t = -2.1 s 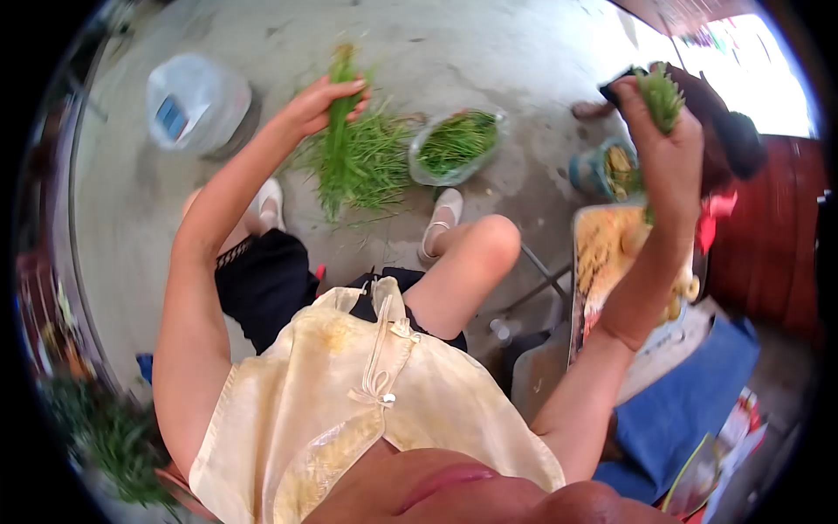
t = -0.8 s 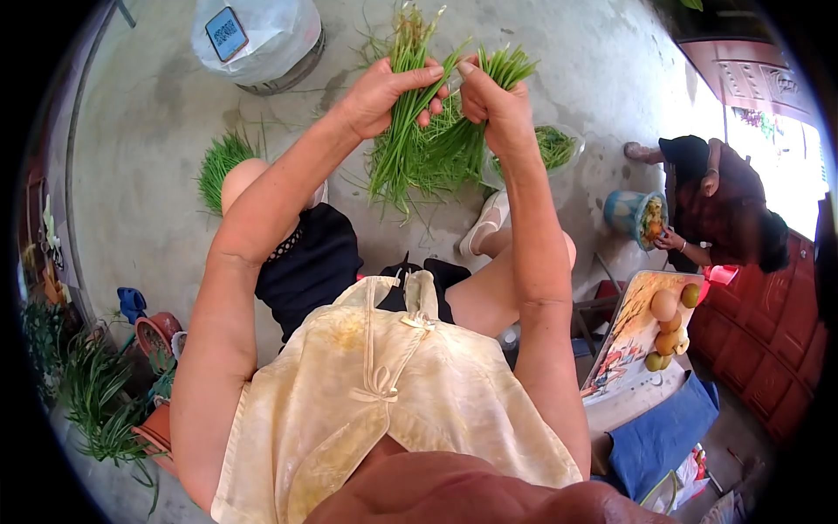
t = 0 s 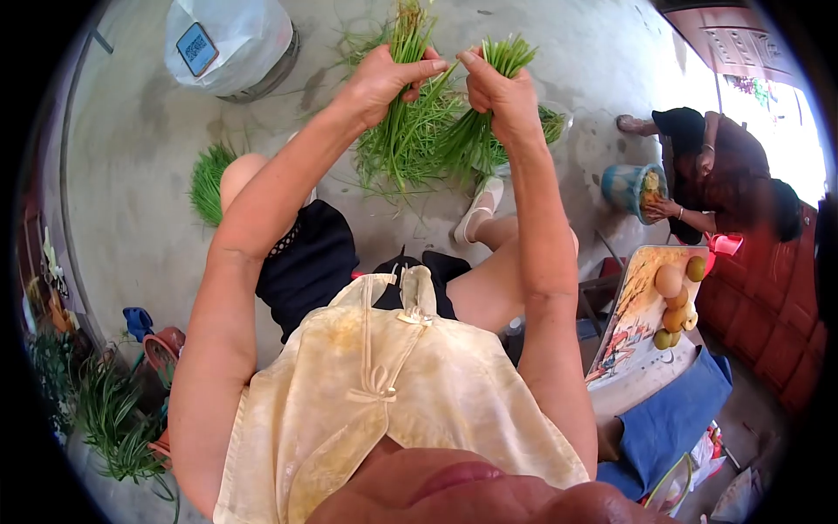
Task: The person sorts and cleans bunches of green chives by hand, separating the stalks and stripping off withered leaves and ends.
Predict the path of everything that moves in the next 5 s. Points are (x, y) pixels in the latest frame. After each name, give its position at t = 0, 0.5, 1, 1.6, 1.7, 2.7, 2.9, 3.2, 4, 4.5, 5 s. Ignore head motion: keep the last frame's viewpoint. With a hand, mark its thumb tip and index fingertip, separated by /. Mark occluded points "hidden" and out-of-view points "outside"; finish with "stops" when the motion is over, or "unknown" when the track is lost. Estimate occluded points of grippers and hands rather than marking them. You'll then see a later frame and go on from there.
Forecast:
bunch of chives with brownish ends: (402, 94) (400, 98) (401, 100) (398, 103) (392, 102) (416, 128) (413, 130) (415, 137) (413, 124) (409, 130) (406, 120)
bunch of cleaned green chives: (486, 102) (489, 104) (481, 100) (485, 102) (485, 102) (523, 139) (582, 132) (675, 187) (484, 158) (479, 157) (472, 150)
left hand: (444, 64)/(440, 64) (445, 78)/(436, 70) (444, 77)/(440, 76) (435, 70)/(438, 72) (429, 69)/(431, 70) (444, 69)/(448, 82) (451, 70)/(451, 83) (455, 78)/(451, 92) (447, 82)/(442, 95) (445, 81)/(444, 93) (443, 80)/(450, 81)
right hand: (470, 56)/(469, 59) (459, 71)/(459, 75) (455, 62)/(454, 63) (464, 59)/(463, 64) (451, 75)/(455, 74) (537, 61)/(532, 78) (636, 96)/(629, 110) (711, 186)/(705, 194) (486, 89)/(494, 110) (482, 88)/(484, 103) (465, 90)/(464, 95)

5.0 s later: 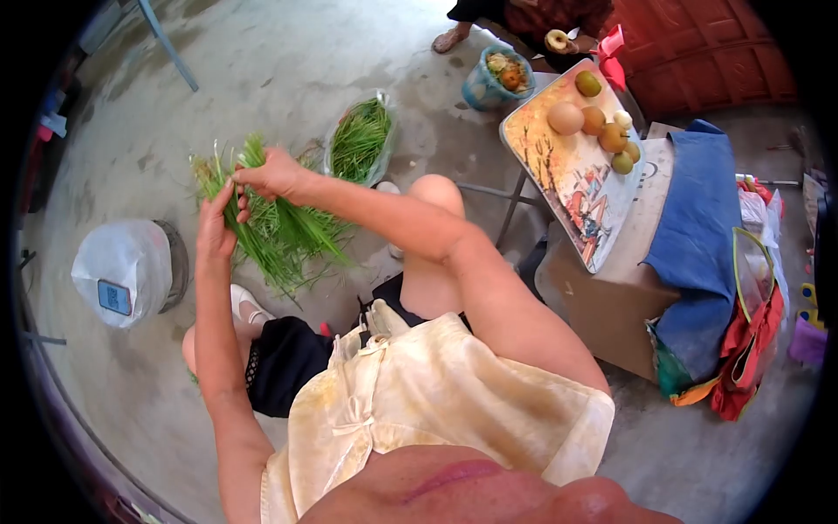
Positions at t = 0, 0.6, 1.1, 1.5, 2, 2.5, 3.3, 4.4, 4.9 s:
bunch of chives with brownish ends: (237, 223) (252, 218) (246, 226) (239, 230) (227, 228) (223, 236) (230, 228) (236, 220) (240, 219)
bunch of cleaned green chives: (279, 202) (296, 193) (286, 195) (275, 198) (264, 197) (270, 174) (277, 177) (281, 170) (274, 183)
left hand: (231, 180)/(239, 173) (243, 176)/(249, 175) (235, 182)/(242, 176) (227, 185)/(234, 180) (218, 190)/(226, 187) (213, 195)/(220, 194) (222, 186)/(230, 183) (228, 178)/(239, 179) (236, 176)/(249, 179)
right hand: (236, 177)/(243, 178) (250, 169)/(250, 166) (244, 171)/(245, 169) (232, 172)/(234, 173) (226, 179)/(232, 177) (232, 173)/(238, 168) (238, 162)/(242, 163) (249, 124)/(259, 136) (229, 155)/(238, 157)

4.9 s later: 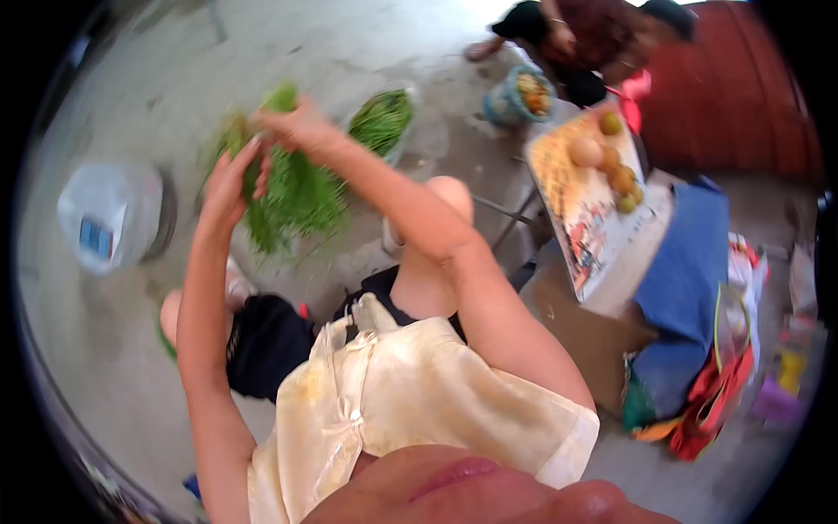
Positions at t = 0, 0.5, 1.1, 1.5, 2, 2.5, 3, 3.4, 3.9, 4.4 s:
bunch of chives with brownish ends: (250, 186) (241, 190) (245, 183) (237, 191) (234, 188) (235, 197) (232, 199) (235, 192) (218, 193) (233, 193)
bunch of cleaned green chives: (296, 155) (299, 149) (293, 144) (323, 116) (283, 152) (305, 137) (307, 138) (295, 129) (306, 147) (298, 126)
left hand: (256, 139)/(269, 145) (228, 138)/(241, 141) (255, 139)/(253, 142) (243, 146)/(249, 148) (244, 143)/(251, 147) (240, 153)/(253, 156) (236, 156)/(245, 162) (245, 158)/(248, 164) (228, 150)/(232, 153) (239, 147)/(251, 141)
right hand: (255, 114)/(263, 119) (261, 107)/(267, 118) (252, 123)/(258, 127) (286, 84)/(289, 86) (244, 133)/(250, 134) (265, 113)/(267, 110) (270, 153)/(258, 136) (266, 129)/(271, 123) (261, 128)/(264, 128) (279, 74)/(277, 82)

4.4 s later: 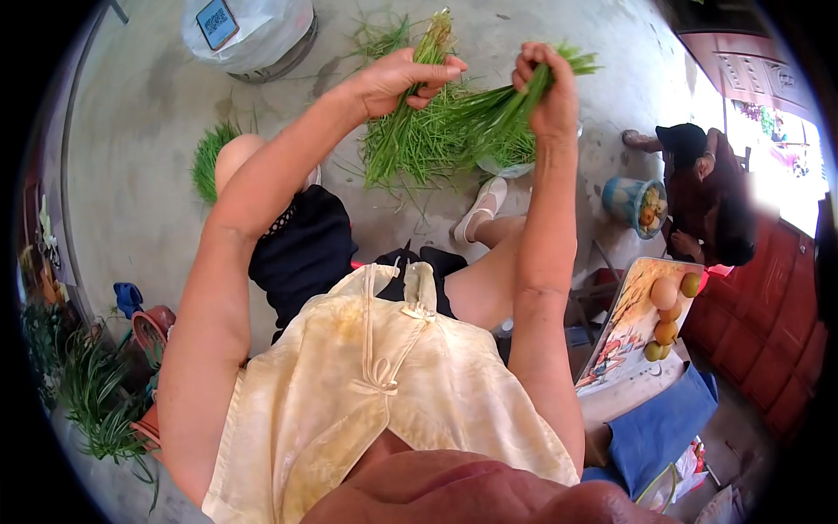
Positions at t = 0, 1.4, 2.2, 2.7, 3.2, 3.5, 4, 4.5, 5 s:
bunch of chives with brownish ends: (410, 97) (405, 94) (403, 96) (409, 96) (408, 100) (409, 99) (417, 107) (420, 107) (375, 76)
bunch of cleaned green chives: (519, 100) (487, 108) (499, 106) (486, 112) (498, 110) (497, 107) (484, 116) (478, 113) (503, 122)
left hand: (456, 67)/(463, 70) (448, 66)/(446, 69) (446, 71)/(446, 77) (450, 69)/(455, 78) (446, 66)/(454, 79) (448, 69)/(453, 77) (443, 52)/(465, 65) (442, 50)/(464, 60) (364, 6)/(374, 14)
right hand: (542, 44)/(533, 48) (464, 60)/(465, 66) (473, 61)/(474, 65) (465, 64)/(462, 71) (475, 64)/(475, 65) (470, 68)/(469, 64) (465, 65)/(467, 67) (452, 72)/(451, 68) (489, 69)/(491, 70)

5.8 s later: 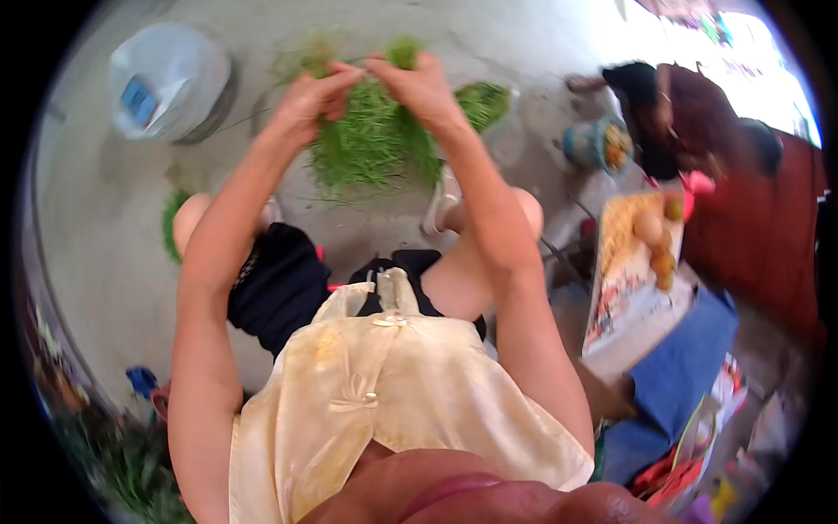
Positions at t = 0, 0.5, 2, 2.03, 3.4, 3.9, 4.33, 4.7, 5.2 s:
bunch of cleaned green chives: (411, 105) (436, 91) (406, 92) (401, 94) (411, 95) (409, 95) (429, 87) (418, 87) (429, 86)
left hand: (359, 72)/(348, 81) (344, 76)/(337, 81) (353, 64)/(359, 69) (356, 65)/(361, 70) (332, 53)/(344, 58) (353, 73)/(347, 77) (348, 75)/(351, 82) (344, 75)/(355, 84) (338, 76)/(350, 85)
right hand: (368, 65)/(371, 66) (409, 37)/(412, 43) (373, 49)/(373, 53) (373, 47)/(372, 52) (384, 47)/(388, 50) (371, 60)/(376, 63) (395, 43)/(400, 46) (388, 42)/(389, 42) (392, 46)/(394, 49)

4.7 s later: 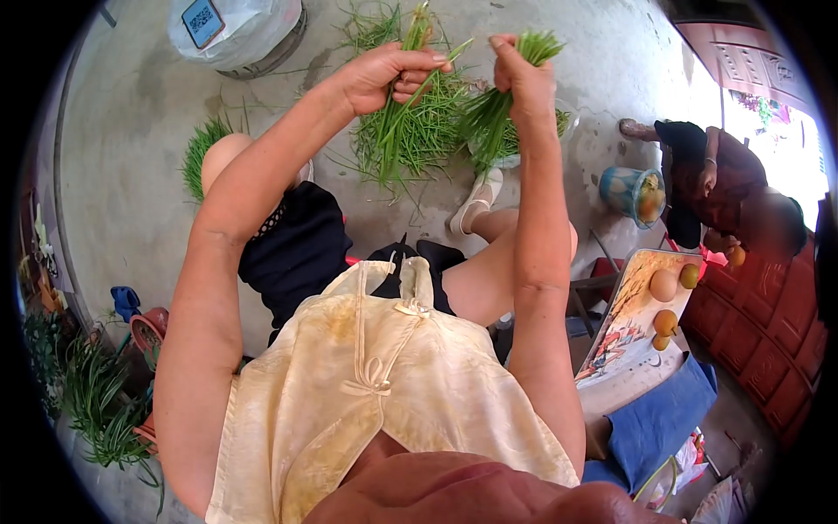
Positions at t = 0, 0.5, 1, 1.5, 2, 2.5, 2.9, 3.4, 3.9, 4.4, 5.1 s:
bunch of chives with brownish ends: (398, 86) (398, 89) (402, 88) (416, 91) (406, 86) (408, 96) (403, 91) (402, 90) (397, 89) (402, 86) (406, 88)
bunch of cleaned green chives: (507, 94) (514, 96) (492, 96) (484, 99) (499, 101) (495, 104) (497, 99) (498, 100) (520, 100) (504, 96) (511, 94)
left hand: (441, 58)/(448, 71) (434, 57)/(443, 70) (441, 56)/(447, 68) (452, 84)/(450, 64) (428, 43)/(434, 52) (457, 65)/(451, 70) (454, 61)/(447, 64) (451, 60)/(450, 69) (440, 56)/(443, 67) (439, 53)/(446, 67) (445, 57)/(453, 67)
right hand: (493, 41)/(492, 42) (491, 46)/(491, 49) (478, 48)/(472, 49) (461, 49)/(463, 53) (486, 46)/(483, 54) (478, 51)/(484, 64) (475, 55)/(474, 61) (471, 55)/(476, 65) (514, 42)/(513, 49) (481, 46)/(479, 48) (486, 46)/(488, 50)

